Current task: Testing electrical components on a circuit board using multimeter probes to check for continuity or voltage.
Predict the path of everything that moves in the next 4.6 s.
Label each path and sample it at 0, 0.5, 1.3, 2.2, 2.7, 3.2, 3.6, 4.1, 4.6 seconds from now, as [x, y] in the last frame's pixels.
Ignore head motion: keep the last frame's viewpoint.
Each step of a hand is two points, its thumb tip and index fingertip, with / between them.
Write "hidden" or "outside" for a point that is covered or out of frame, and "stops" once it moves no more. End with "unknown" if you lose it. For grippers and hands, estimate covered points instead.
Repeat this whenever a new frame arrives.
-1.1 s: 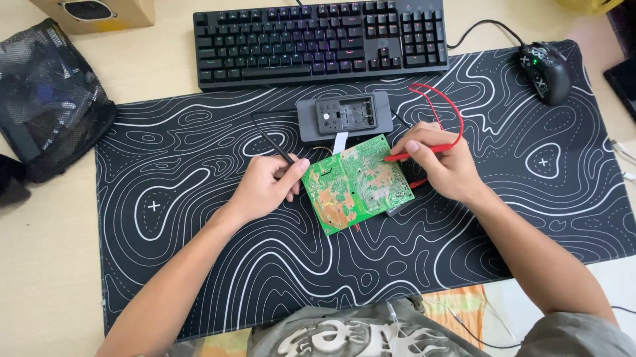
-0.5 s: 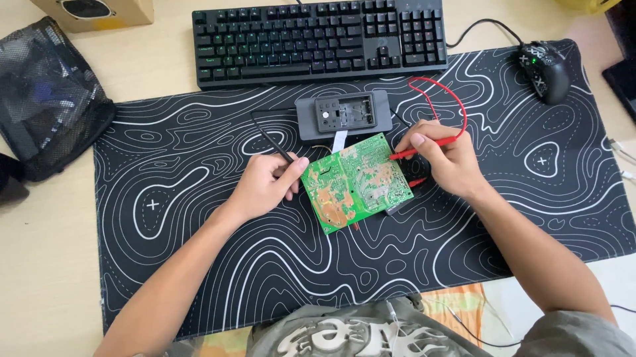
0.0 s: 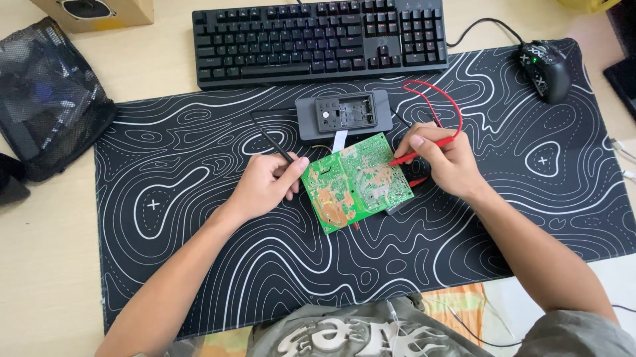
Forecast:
red multimeter probe: [420, 152] [425, 145] [419, 151] [419, 149] [420, 149] [421, 148] [427, 148] [424, 146] [406, 152]
right hand: [412, 137]/[396, 159] [418, 128]/[401, 150] [412, 135]/[397, 159] [411, 133]/[395, 154] [410, 135]/[395, 154] [410, 134]/[396, 155] [418, 132]/[404, 156] [411, 131]/[402, 147] [393, 152]/[391, 152]

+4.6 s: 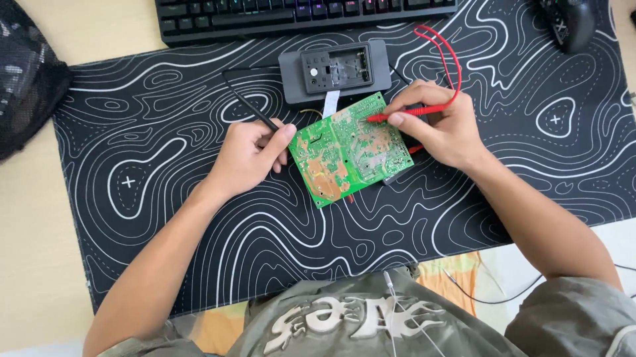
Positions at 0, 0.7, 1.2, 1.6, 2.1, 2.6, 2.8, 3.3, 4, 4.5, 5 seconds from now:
red multimeter probe: [405, 113] [418, 104] [411, 106] [413, 103] [415, 103] [419, 100] [417, 101] [412, 107] [419, 103] [419, 102] [411, 106]
left hand: [289, 129]/[292, 152] [291, 132]/[293, 151] [292, 142]/[295, 149] stops
right hand: [390, 114]/[388, 113] [398, 106]/[396, 104] [393, 109]/[393, 101] [399, 105]/[395, 88] [401, 103]/[391, 92] [402, 99]/[391, 97] [401, 101]/[391, 101] [397, 107]/[389, 109] [403, 99]/[396, 104] [403, 99]/[396, 103] [397, 104]/[391, 107]

